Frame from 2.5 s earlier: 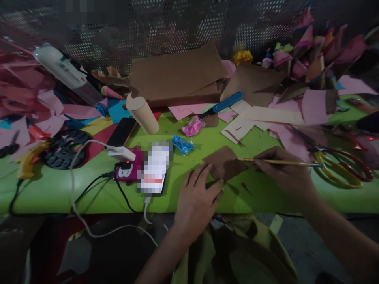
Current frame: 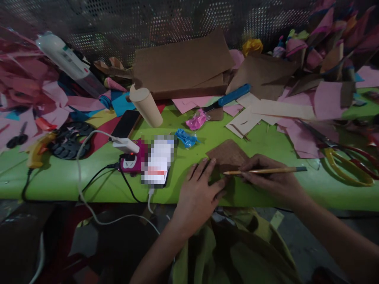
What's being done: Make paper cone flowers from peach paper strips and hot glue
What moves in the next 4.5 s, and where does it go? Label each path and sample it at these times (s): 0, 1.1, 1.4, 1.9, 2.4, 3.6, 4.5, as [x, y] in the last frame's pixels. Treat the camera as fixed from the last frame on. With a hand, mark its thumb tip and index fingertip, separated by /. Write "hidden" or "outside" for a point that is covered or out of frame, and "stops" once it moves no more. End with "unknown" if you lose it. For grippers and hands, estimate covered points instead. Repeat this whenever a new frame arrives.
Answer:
small brown paper piece: [227, 156] [227, 156] [228, 156] [227, 155] [228, 157] [234, 141] [234, 150]
yellow wooden pencil: [265, 171] [299, 166] [272, 173] [277, 170] [299, 162] hidden hidden
left hand: [223, 191]/[225, 181] [221, 189]/[225, 179] [222, 190]/[224, 181] [222, 190]/[228, 178] [220, 189]/[227, 176] [219, 141]/[208, 128] [235, 148]/[221, 145]
right hand: [238, 173]/[241, 174] [263, 161]/[268, 163] [243, 173]/[247, 174] [249, 169]/[251, 172] [268, 158]/[271, 160] [252, 145]/[245, 143] [246, 153]/[248, 154]

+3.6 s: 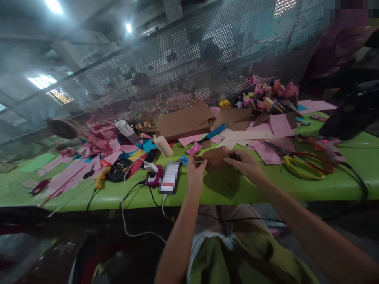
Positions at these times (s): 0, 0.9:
left hand: [207, 159]/[200, 152] [217, 162]/[211, 162]
right hand: [223, 158]/[224, 159] [222, 164]/[228, 166]

